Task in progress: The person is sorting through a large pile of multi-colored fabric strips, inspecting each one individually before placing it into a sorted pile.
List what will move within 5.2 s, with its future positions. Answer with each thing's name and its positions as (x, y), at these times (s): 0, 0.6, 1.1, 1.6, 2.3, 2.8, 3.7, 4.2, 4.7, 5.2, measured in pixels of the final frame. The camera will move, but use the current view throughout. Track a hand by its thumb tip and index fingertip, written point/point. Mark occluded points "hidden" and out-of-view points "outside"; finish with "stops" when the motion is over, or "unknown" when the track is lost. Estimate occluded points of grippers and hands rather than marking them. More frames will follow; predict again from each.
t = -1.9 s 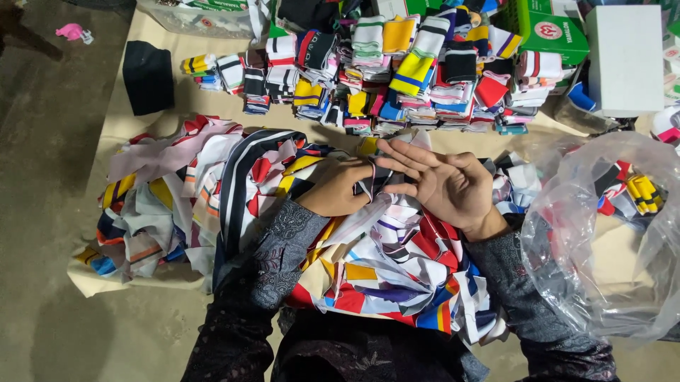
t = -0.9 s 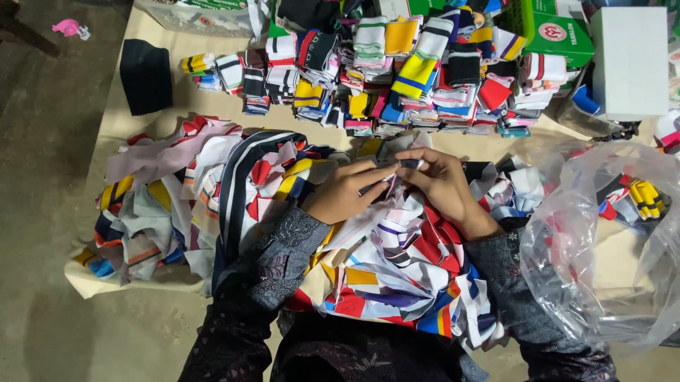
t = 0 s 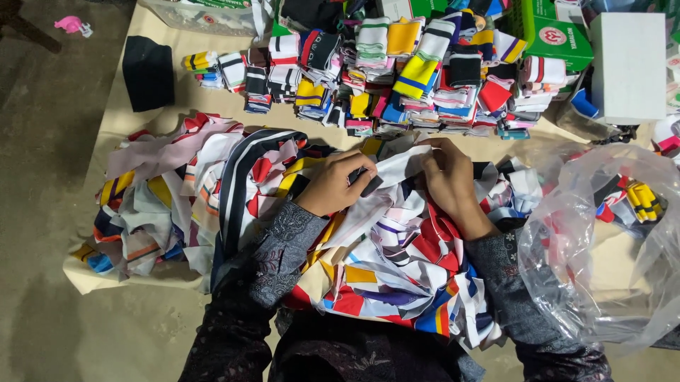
black fabric strip with white stripes: (391, 170) (391, 168) (398, 158) (393, 161) (364, 184) (362, 192) (378, 185) (380, 177) (392, 162) (398, 161)
left hand: (371, 171)/(375, 174) (409, 165)/(416, 164) (405, 167)/(405, 144) (357, 176)/(366, 164) (317, 187)/(305, 180) (319, 202)/(310, 189) (329, 209)/(327, 204) (322, 196)/(323, 183) (325, 158)/(322, 155) (322, 154)/(328, 148)
right hand: (425, 159)/(419, 145) (407, 158)/(405, 153) (411, 155)/(404, 154) (435, 142)/(433, 135) (426, 171)/(418, 161) (414, 193)/(411, 184) (441, 160)/(441, 154) (443, 160)/(447, 141) (455, 151)/(458, 147) (473, 147)/(473, 147)

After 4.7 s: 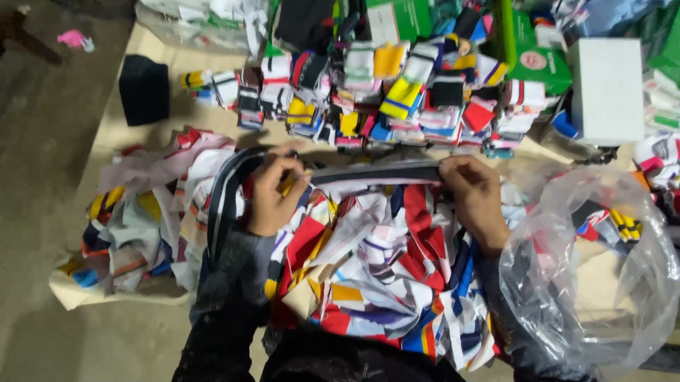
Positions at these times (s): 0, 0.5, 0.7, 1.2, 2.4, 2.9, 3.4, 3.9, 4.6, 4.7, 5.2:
black fabric strip with white stripes: (377, 175) (384, 175) (385, 177) (393, 171) (354, 177) (382, 192) (386, 196) (398, 198) (405, 188) (402, 187) (384, 198)
left hand: (312, 171)/(308, 168) (308, 167)/(314, 161) (320, 187)/(329, 182) (333, 174)/(324, 172) (345, 176)/(341, 167) (393, 185)/(392, 182) (374, 189)/(372, 179) (374, 197)/(378, 194) (379, 204)/(389, 199) (382, 199)/(391, 199) (381, 197)/(383, 199)
right hand: (440, 166)/(442, 162) (457, 162)/(457, 162) (454, 162)/(456, 164) (471, 156)/(475, 153) (417, 169)/(387, 161) (400, 210)/(393, 182) (399, 217)/(393, 204) (410, 206)/(403, 197) (422, 182)/(424, 181) (412, 189)/(412, 180) (387, 206)/(379, 190)

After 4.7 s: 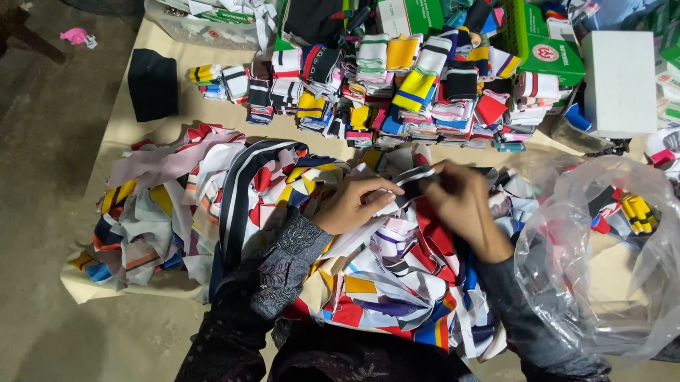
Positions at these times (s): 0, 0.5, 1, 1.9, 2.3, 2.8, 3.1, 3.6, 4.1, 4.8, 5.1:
black fabric strip with white stripes: (410, 184) (393, 195) (397, 196) (393, 190) (395, 193) (391, 200) (392, 199) (477, 272) (583, 237) stops
black patterned fabric strip with red edge: (484, 174) (484, 174) (484, 174) (484, 174) (484, 174) (484, 174) (484, 174) (484, 174) (484, 174) (455, 171) (396, 182)
left hand: (391, 196)/(400, 196) (390, 194)/(392, 195) (386, 194)/(395, 194) (385, 197)/(393, 177) (385, 191)/(387, 180) (382, 192)/(386, 183) (384, 196)/(387, 185) (493, 269)/(510, 272) (488, 180)/(493, 175) (451, 173)/(446, 166) (392, 166)/(388, 180)
right hand: (420, 185)/(420, 177) (396, 202)/(388, 187) (402, 205)/(399, 192) (402, 193)/(409, 172) (389, 208)/(391, 189) (405, 193)/(395, 186) (399, 191)/(384, 191) (411, 186)/(394, 173) (416, 200)/(412, 178) (492, 148)/(477, 145) (402, 199)/(403, 176)

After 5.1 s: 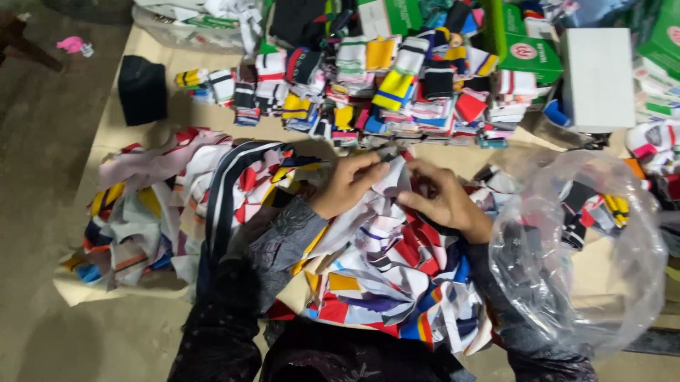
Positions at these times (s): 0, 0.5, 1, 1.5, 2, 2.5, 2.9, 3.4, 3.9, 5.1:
black patterned fabric strip with red edge: (391, 180) (378, 170) (397, 204) (364, 168) (385, 188) (402, 184) (379, 180) (416, 177) (379, 183) (273, 172)
left hand: (387, 165)/(383, 179) (353, 149)/(357, 156) (390, 183)/(388, 169) (338, 154)/(335, 151) (389, 180)/(389, 168) (396, 190)/(402, 185) (372, 170)/(371, 161) (393, 193)/(395, 186) (377, 176)/(372, 183) (160, 113)/(141, 116)
right hand: (397, 197)/(398, 174) (414, 175)/(404, 175) (406, 193)/(386, 183) (418, 190)/(399, 186) (403, 210)/(399, 183) (422, 180)/(413, 182) (397, 215)/(395, 199) (456, 152)/(463, 162) (401, 185)/(409, 161) (364, 220)/(362, 230)

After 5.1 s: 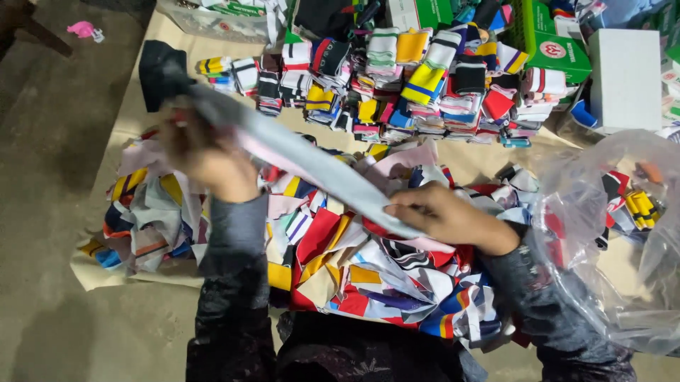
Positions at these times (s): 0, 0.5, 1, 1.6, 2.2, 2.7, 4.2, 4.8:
black patterned fabric strip with red edge: (303, 161) (360, 165) (440, 144) (378, 152) (319, 102) (389, 201) (408, 187) (416, 171)
left hand: (191, 98)/(171, 100) (358, 152)/(348, 137) (374, 195)/(370, 155) (335, 117)/(356, 102) (293, 110)/(280, 64) (380, 198)/(384, 149) (441, 174)/(439, 162) (428, 181)/(423, 155)
right hand: (390, 213)/(387, 222) (371, 209)/(371, 182) (471, 137)/(451, 133) (408, 191)/(389, 157) (407, 165)/(397, 151) (385, 208)/(382, 212) (433, 170)/(427, 183) (427, 170)/(420, 182)

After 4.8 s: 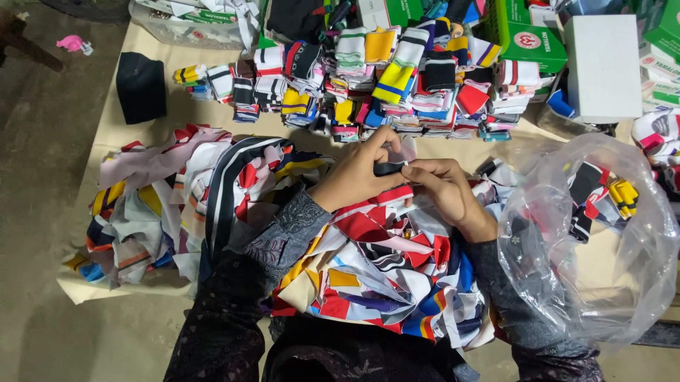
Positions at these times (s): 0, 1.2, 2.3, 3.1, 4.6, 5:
black patterned fabric strip with red edge: (390, 170) (381, 172) (366, 162) (360, 174) (373, 174) (397, 216)
left hand: (403, 179)/(396, 153) (280, 209)/(282, 212) (260, 178)/(259, 167) (350, 171)/(349, 146) (374, 175)/(380, 166) (392, 212)/(399, 193)
right hand: (400, 168)/(394, 180) (493, 128)/(492, 125) (474, 139)/(478, 147) (368, 166)/(367, 168) (381, 219)/(382, 203) (410, 212)/(415, 197)

